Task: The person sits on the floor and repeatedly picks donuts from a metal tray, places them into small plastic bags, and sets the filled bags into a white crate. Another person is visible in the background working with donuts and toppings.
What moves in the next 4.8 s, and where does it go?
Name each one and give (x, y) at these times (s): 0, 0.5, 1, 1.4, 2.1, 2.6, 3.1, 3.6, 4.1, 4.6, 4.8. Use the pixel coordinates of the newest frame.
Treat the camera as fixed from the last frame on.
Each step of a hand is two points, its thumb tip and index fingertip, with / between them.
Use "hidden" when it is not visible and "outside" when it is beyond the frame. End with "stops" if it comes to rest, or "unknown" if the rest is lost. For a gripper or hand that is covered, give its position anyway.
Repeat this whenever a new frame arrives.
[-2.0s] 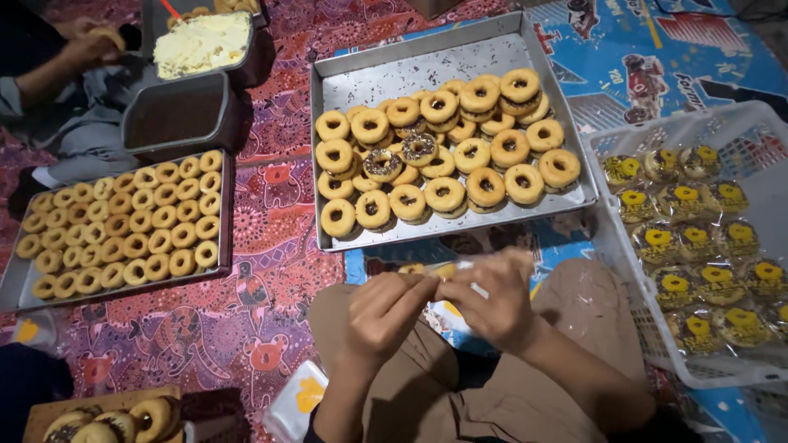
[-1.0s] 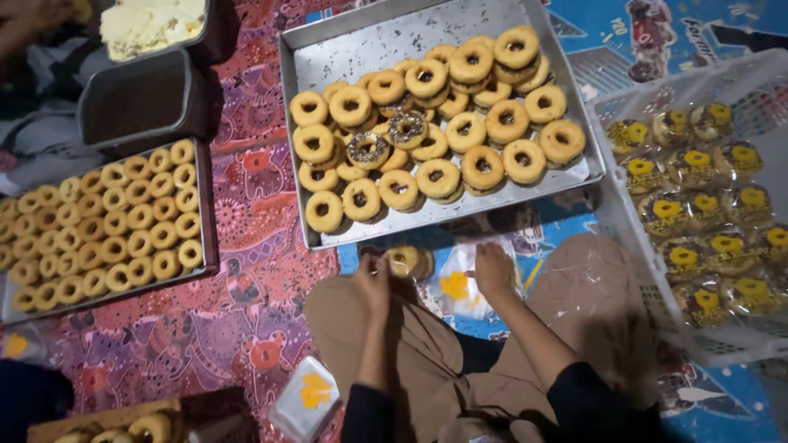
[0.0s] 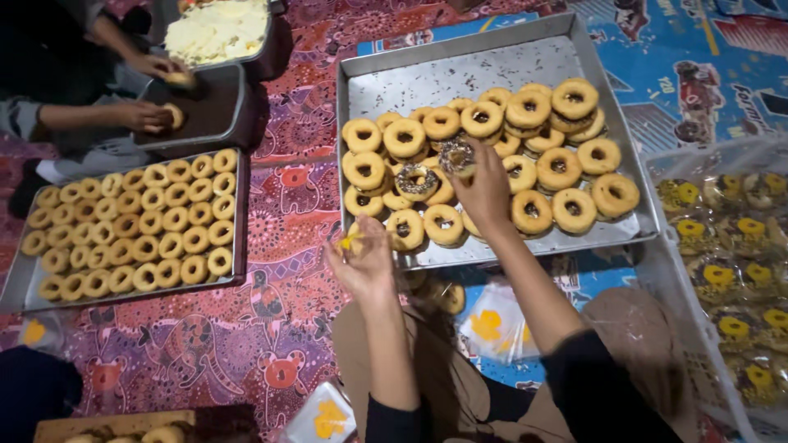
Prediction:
bagged donut: (419, 283) (419, 283) (419, 283) (419, 283) (419, 283) (419, 283) (419, 283) (436, 289) (651, 336) (767, 325) (730, 305)
bagged donut: (461, 293) (461, 293) (461, 293) (461, 293) (461, 293) (433, 279) (561, 334) outside outside stops
bagged donut: (451, 298) (451, 298) (451, 298) (451, 298) (451, 298) (451, 298) (451, 298) (451, 298) (451, 298) (455, 293) (608, 350)
chocolate sprinkle donut: (458, 156) (429, 268) (537, 370) (479, 362) (417, 354) outside outside stops
small plastic bag with yellow logo: (352, 242) (417, 256) (531, 367) (510, 330) (417, 354) outside outside stops
left hand: (327, 248)/(344, 239) (398, 262)/(410, 230) (499, 316)/(495, 310) (518, 340)/(517, 334) (399, 351)/(397, 356) (434, 274)/(424, 260) (500, 339)/(499, 316) (451, 292)/(428, 283) (564, 329)/(550, 285) (477, 308)/(462, 281) (575, 327)/(573, 299)
right hand: (448, 179)/(476, 139) (440, 296)/(471, 227) (533, 321)/(527, 280) (524, 338)/(528, 325) (437, 369)/(443, 355) (767, 286)/outside (649, 331)/(657, 303) outside (673, 346)/(686, 317) (706, 329)/(735, 316) (632, 358)/(644, 324)

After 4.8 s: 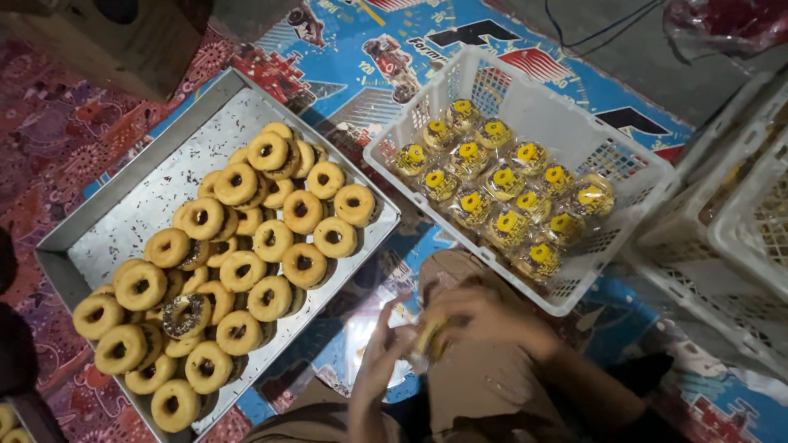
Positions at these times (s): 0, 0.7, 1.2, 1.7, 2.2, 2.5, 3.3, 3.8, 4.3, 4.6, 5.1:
chocolate sprinkle donut: (185, 315) (185, 315) (185, 315) (185, 315) (180, 363) (236, 430) outside outside outside (304, 373) (296, 384)
small plastic bag with yellow logo: hidden (372, 349) (367, 359) outside outside outside outside outside outside (302, 374) (296, 384)
small plastic bag with yellow logo: hidden hidden hidden hidden hidden hidden hidden hidden hidden (412, 354) (362, 353)
left hand: (395, 341)/(392, 307) (303, 416)/(317, 399) (363, 361)/(335, 362) outside/(186, 439) outside outside/(195, 404) outside outside outside (319, 370)/(307, 367) (367, 371)/(368, 364)
right hand: (456, 325)/(446, 291) (381, 326)/(380, 318) (372, 338)/(371, 335) outside/(229, 434) (183, 394)/(187, 328) outside/(223, 409) outside (365, 399)/(328, 374) (379, 385)/(373, 373) (393, 338)/(392, 336) (384, 375)/(372, 371)

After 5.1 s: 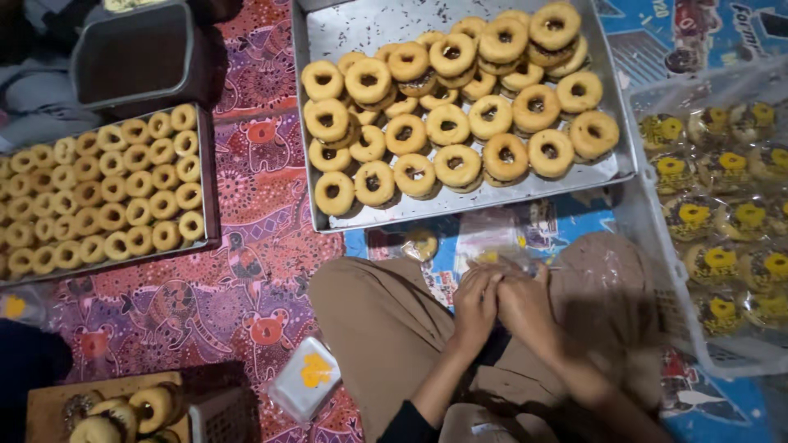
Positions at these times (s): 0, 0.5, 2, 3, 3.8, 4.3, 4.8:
chocolate sprinkle donut: (326, 119) (326, 119) (363, 154) (445, 321) (431, 346) (376, 295) (397, 250)
small plastic bag with yellow logo: (495, 261) (517, 282) (296, 223) (445, 321) (432, 352) (376, 295) (397, 250)
left hand: (494, 277)/(498, 272) (507, 292)/(514, 281) (272, 235)/(285, 216) (402, 272)/(406, 258) (407, 344)/(403, 332) (359, 291)/(356, 298) (422, 243)/(413, 245)
right hand: (498, 290)/(488, 281) (517, 305)/(498, 295) (352, 189)/(354, 136) (441, 298)/(423, 254) (509, 273)/(499, 259) (392, 289)/(393, 295) (486, 269)/(483, 266)

